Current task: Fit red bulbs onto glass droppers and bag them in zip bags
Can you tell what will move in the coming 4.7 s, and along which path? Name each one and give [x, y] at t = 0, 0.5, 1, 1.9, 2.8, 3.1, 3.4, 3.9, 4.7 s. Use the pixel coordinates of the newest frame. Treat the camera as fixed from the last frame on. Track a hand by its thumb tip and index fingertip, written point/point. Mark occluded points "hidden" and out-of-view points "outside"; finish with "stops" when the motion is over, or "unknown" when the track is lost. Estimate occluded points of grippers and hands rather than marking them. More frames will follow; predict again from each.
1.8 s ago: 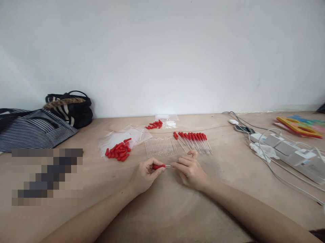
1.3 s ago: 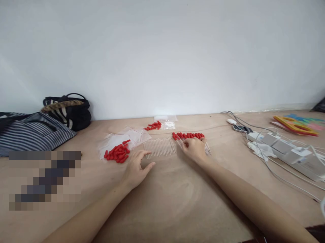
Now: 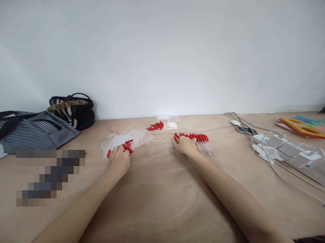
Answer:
red rubber bulb: hidden [160, 170] [160, 165] [159, 164] [160, 169] [160, 170] [161, 167] [169, 150] hidden
glass dropper tube: hidden [178, 161] [175, 162] [172, 167] [172, 169] [171, 170] [172, 167] [178, 153] hidden
left hand: [129, 156]/[128, 157] [162, 170]/[166, 169] [162, 167]/[164, 165] [163, 167]/[163, 163] [164, 171]/[165, 164] [164, 173]/[166, 165] [164, 170]/[165, 166] [159, 168]/[159, 153] [132, 156]/[129, 156]
right hand: [176, 142]/[178, 147] [186, 161]/[183, 162] [181, 165]/[178, 167] [178, 170]/[172, 170] [182, 170]/[172, 170] [179, 170]/[169, 170] [177, 168]/[171, 168] [182, 154]/[179, 156] [178, 142]/[180, 145]

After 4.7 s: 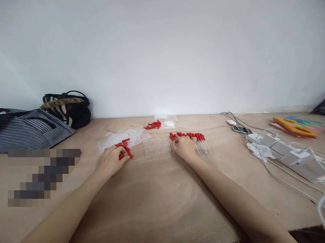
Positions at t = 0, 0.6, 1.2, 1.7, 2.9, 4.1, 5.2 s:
red rubber bulb: hidden [133, 152] [155, 166] [156, 163] [157, 170] [156, 168] hidden
left hand: [129, 155]/[126, 155] [132, 154]/[133, 151] [158, 169]/[160, 167] [159, 165]/[160, 163] [163, 171]/[164, 169] [163, 170]/[163, 169] [130, 150]/[125, 148]
right hand: [175, 141]/[177, 144] [173, 144]/[174, 146] [177, 167]/[180, 164] [176, 161]/[177, 163] [177, 169]/[171, 172] [170, 169]/[168, 170] [172, 142]/[175, 145]

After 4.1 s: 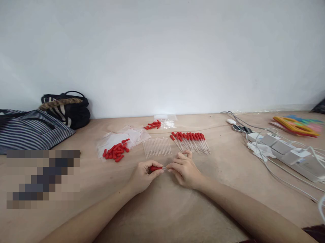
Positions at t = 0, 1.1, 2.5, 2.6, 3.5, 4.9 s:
glass dropper tube: hidden hidden [171, 162] [170, 166] [168, 169] hidden
left hand: [162, 170]/[162, 169] [129, 151]/[125, 149] [159, 167]/[160, 167] [160, 168]/[161, 165] [161, 171]/[164, 168] [132, 158]/[129, 152]
right hand: [169, 169]/[167, 170] [172, 142]/[174, 145] [176, 164]/[174, 166] [175, 168]/[172, 169] [178, 171]/[170, 171] [199, 140]/[198, 144]

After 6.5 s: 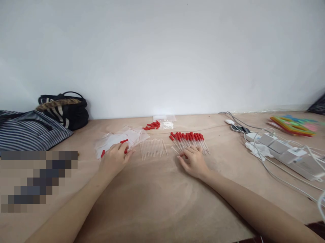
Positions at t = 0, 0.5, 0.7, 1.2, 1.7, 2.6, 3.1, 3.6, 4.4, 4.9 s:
red rubber bulb: [126, 152] [159, 171] [160, 171] [159, 166] [157, 165] [159, 172] [166, 155] hidden hidden hidden
glass dropper tube: [176, 151] [176, 163] [176, 162] [171, 165] [169, 167] [170, 171] [175, 160] hidden hidden hidden
red rubber bulb: hidden hidden hidden hidden hidden hidden hidden hidden [133, 153] [156, 167]
glass dropper tube: hidden hidden hidden hidden hidden hidden [165, 147] [165, 147] [164, 144] [173, 162]
left hand: [132, 150]/[129, 152] [160, 174]/[162, 173] [162, 172]/[163, 173] [161, 168]/[160, 167] [162, 167]/[161, 165] [166, 175]/[166, 172] [153, 168]/[151, 151] [118, 161]/[115, 159] [133, 155]/[132, 157] [159, 169]/[162, 168]
right hand: [180, 156]/[182, 159] [182, 164]/[181, 165] [181, 165]/[180, 164] [177, 165]/[177, 168] [176, 171]/[171, 171] [178, 171]/[171, 172] [178, 162]/[178, 166] [188, 139]/[190, 144] [166, 144]/[168, 146] [179, 163]/[181, 164]

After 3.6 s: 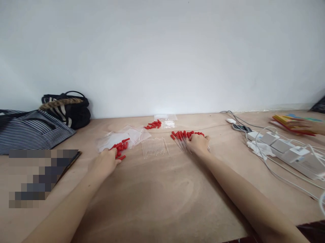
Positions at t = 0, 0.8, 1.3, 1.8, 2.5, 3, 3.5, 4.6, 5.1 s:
red rubber bulb: hidden [134, 152] [158, 166] [159, 163] [158, 165] [160, 169] [159, 168] hidden hidden
glass dropper tube: [166, 146] [165, 143] [174, 160] [173, 162] [170, 167] [170, 168] [169, 167] hidden hidden
left hand: [119, 159]/[116, 158] [134, 154]/[133, 155] [160, 168]/[163, 166] [161, 165]/[162, 163] [162, 167]/[162, 165] [165, 171]/[166, 168] [164, 170]/[166, 163] [123, 141]/[123, 140] [130, 135]/[127, 137]
right hand: [189, 138]/[190, 143] [167, 142]/[169, 145] [180, 162]/[182, 163] [178, 161]/[179, 164] [174, 169]/[171, 171] [177, 168]/[174, 170] [172, 167]/[170, 166] [163, 142]/[166, 144] [163, 140]/[166, 143]

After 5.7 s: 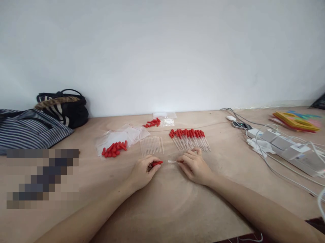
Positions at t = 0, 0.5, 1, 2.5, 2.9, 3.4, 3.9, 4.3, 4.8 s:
glass dropper tube: [175, 162] [169, 162] [168, 165] [168, 166] [168, 165] hidden hidden hidden hidden
left hand: [159, 164]/[161, 164] [160, 164]/[162, 162] [161, 166]/[164, 162] [164, 170]/[162, 168] [164, 170]/[161, 160] [132, 150]/[131, 148] unknown
right hand: [181, 163]/[179, 164] [175, 165]/[170, 165] [177, 167]/[168, 166] [173, 168]/[166, 167] [174, 164]/[168, 164] [194, 136]/[193, 137] [172, 140]/[174, 142] [161, 140]/[166, 143] [166, 145]/[169, 147]

